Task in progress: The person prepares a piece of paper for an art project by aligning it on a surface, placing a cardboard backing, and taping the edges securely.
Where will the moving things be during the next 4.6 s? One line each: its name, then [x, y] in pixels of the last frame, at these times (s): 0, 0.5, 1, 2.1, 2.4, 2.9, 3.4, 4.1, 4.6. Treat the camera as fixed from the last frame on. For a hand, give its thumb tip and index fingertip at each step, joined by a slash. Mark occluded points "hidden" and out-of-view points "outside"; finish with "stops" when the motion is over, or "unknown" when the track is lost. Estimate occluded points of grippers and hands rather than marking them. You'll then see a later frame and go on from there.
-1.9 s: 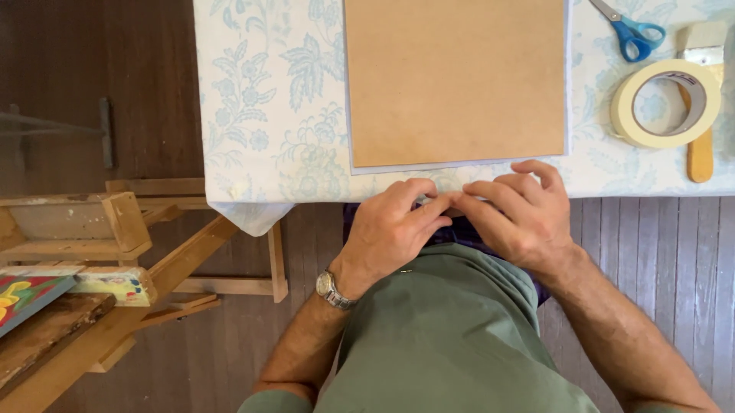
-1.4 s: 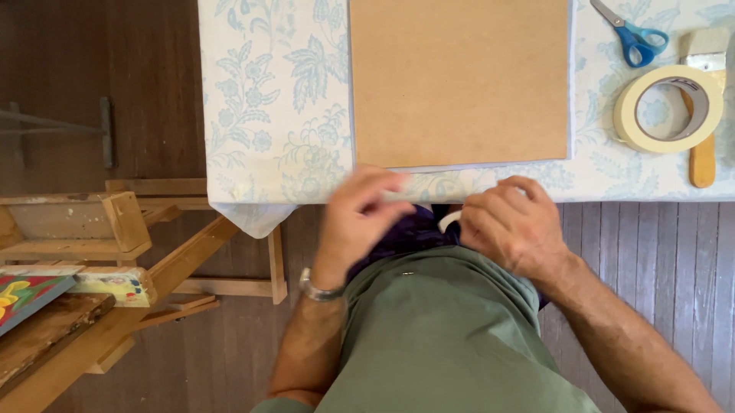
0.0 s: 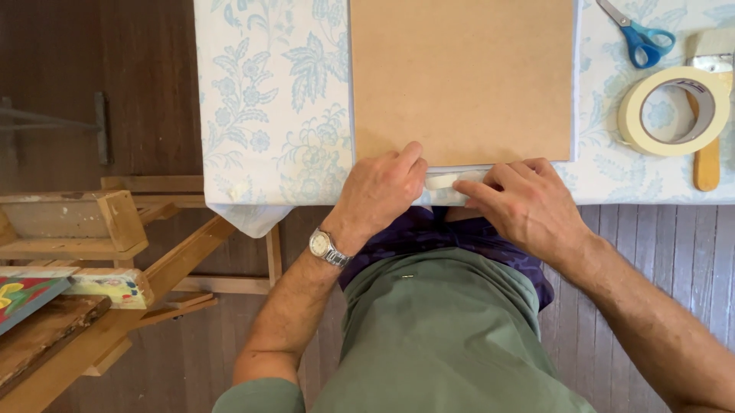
roll of masking tape: [674, 111] [674, 111] [674, 111] [674, 111] [674, 111] [674, 111] [512, 188] [531, 194] [611, 159]
strip of masking tape: hidden hidden hidden hidden hidden hidden hidden [443, 216] [370, 146]
left hand: [411, 162]/[410, 178] [410, 158]/[407, 174] [415, 167]/[407, 179] [425, 179]/[431, 180] [422, 177]/[430, 178] [337, 179]/[359, 169] [501, 202]/[495, 183] [484, 210]/[472, 206] [386, 144]/[365, 123]
right hand: [469, 198]/[461, 187] [468, 195]/[465, 181] [472, 194]/[471, 181] [473, 175]/[464, 175] [475, 174]/[471, 174] [641, 155]/[668, 122] [498, 236]/[512, 204] [492, 222]/[484, 215] [539, 177]/[573, 203]

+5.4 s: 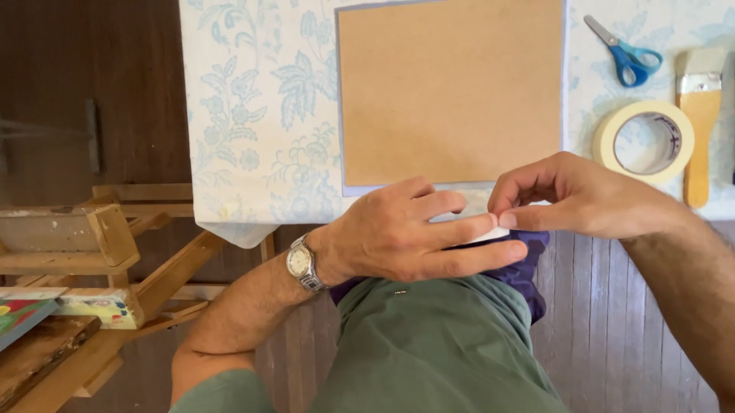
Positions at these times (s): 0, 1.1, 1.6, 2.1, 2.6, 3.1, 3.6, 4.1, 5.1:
strip of masking tape: [485, 233] outside outside outside outside outside outside outside [433, 1]
left hand: [486, 231]/[517, 244] outside/[371, 7] outside/[374, 9] outside/[376, 7] [378, 4]/[380, 11] [381, 1]/outside outside outside/[408, 8] [418, 2]/[405, 6]
right hand: [502, 218]/[500, 231] outside outside outside outside outside outside stops

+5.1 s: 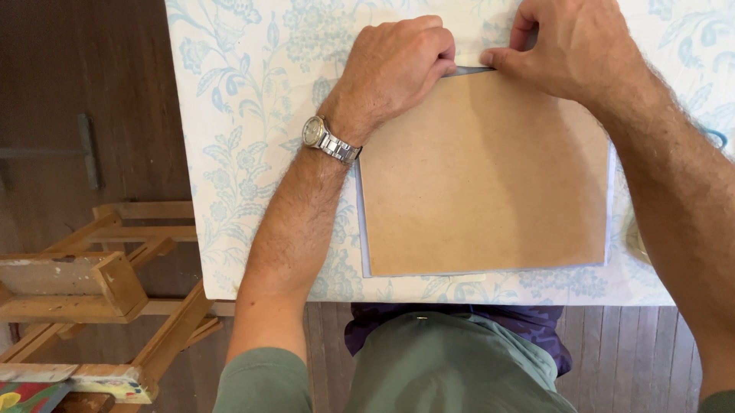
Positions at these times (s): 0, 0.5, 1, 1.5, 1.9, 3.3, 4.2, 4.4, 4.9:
left hand: [450, 62]/[435, 66] [440, 56]/[437, 64] [436, 58]/[435, 68] [441, 56]/[437, 65] [444, 57]/[435, 64] [443, 58]/[436, 66] [442, 66]/[419, 55] [435, 64]/[426, 54] [424, 66]/[424, 58]
right hand: [490, 57]/[524, 58] [489, 55]/[523, 55] [509, 59]/[523, 53] [485, 62]/[513, 52] [491, 67]/[518, 57] [504, 59]/[519, 66] [498, 66]/[524, 57] [473, 64]/[498, 52] [523, 62]/[553, 50]

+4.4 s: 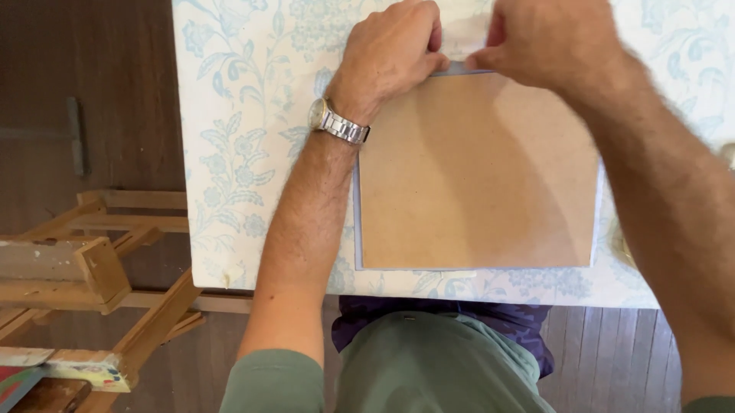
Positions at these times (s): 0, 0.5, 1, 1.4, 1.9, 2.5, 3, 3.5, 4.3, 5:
roll of masking tape: [625, 247] [625, 247] [625, 247] [695, 269] [548, 366] [542, 385] outside [675, 314] [621, 310] [621, 310]
strip of masking tape: [459, 54] [478, 58] [478, 58] [478, 58] [478, 58] [478, 58] [478, 58] hidden hidden hidden
strip of masking tape: hidden hidden hidden hidden hidden [496, 363] [395, 274] [335, 306] [341, 287] [334, 228]
left hand: [438, 62]/[429, 52] [427, 64]/[427, 55] [316, 173]/[314, 180] [418, 305]/[419, 302] [533, 364]/[526, 365] [499, 362]/[468, 359] [395, 282]/[378, 289] [330, 299]/[335, 314] [318, 337]/[336, 334] [319, 269]/[323, 275]
right hand: [475, 64]/[498, 54] [522, 66]/[551, 57] [666, 192]/[691, 189] [644, 288]/[667, 271] [518, 348]/[542, 311] [507, 367]/[494, 357] outside [592, 265]/[604, 250] [358, 261]/[356, 237] [345, 186]/[346, 192]

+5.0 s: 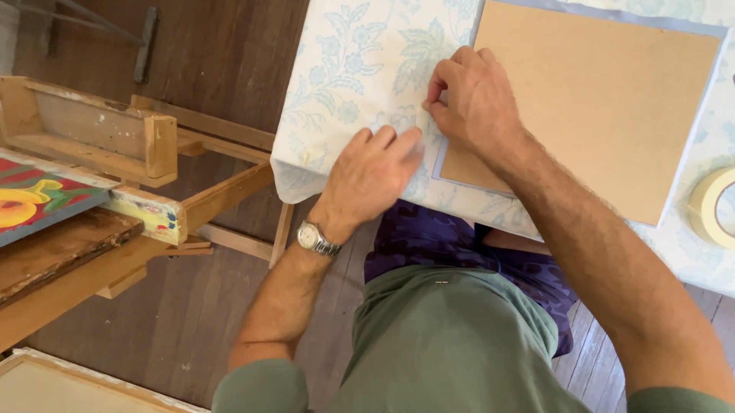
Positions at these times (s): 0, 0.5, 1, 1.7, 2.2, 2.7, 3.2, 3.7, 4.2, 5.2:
strip of masking tape: [425, 124] [425, 116] [422, 117] [423, 97] [425, 95] [423, 87] [427, 89] [443, 87] [449, 87] [449, 89]
left hand: [411, 147]/[411, 156] [423, 133]/[415, 101] [420, 139]/[417, 98] [424, 121]/[421, 82] [424, 118]/[421, 79] [421, 112]/[417, 72] [425, 113]/[422, 73] [445, 110]/[441, 71] [448, 110]/[449, 71] [448, 111]/[449, 72]
right hand: [437, 98]/[439, 101] [444, 98]/[442, 101] [478, 67]/[470, 64] [474, 94]/[443, 93] [475, 97]/[459, 94] [457, 89]/[462, 93] [464, 88]/[467, 94] [467, 93]/[467, 99] [482, 97]/[487, 74] [482, 80]/[477, 85]

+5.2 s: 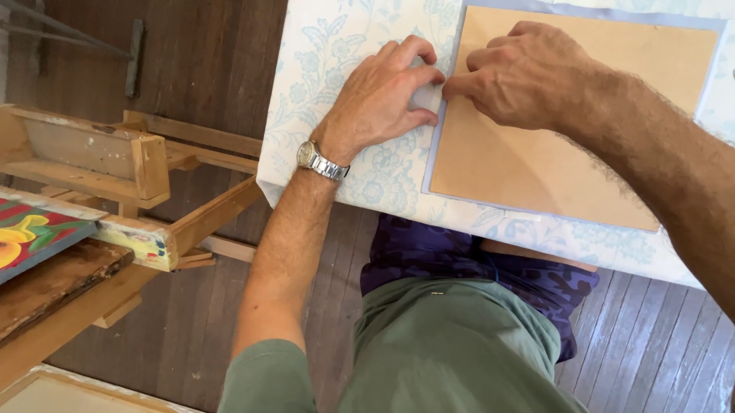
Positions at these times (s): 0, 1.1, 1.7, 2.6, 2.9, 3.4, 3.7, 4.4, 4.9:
strip of masking tape: [436, 100] [437, 112] [441, 93] [440, 98] [443, 91] [443, 86] [441, 97] [445, 89] [445, 89]
left hand: [436, 123]/[435, 82] [437, 136]/[430, 98] [434, 109]/[426, 109] [434, 125]/[431, 122] [436, 126]/[429, 125] [441, 126]/[439, 114] [442, 127]/[439, 114] [438, 121]/[412, 136] [650, 214]/[640, 201]
right hand: [470, 89]/[465, 93] [469, 89]/[455, 91] [455, 74]/[432, 74] [448, 77]/[455, 70] [448, 71]/[450, 64] [444, 67]/[452, 52] [450, 90]/[462, 64] [706, 80]/[715, 79] [708, 238]/outside

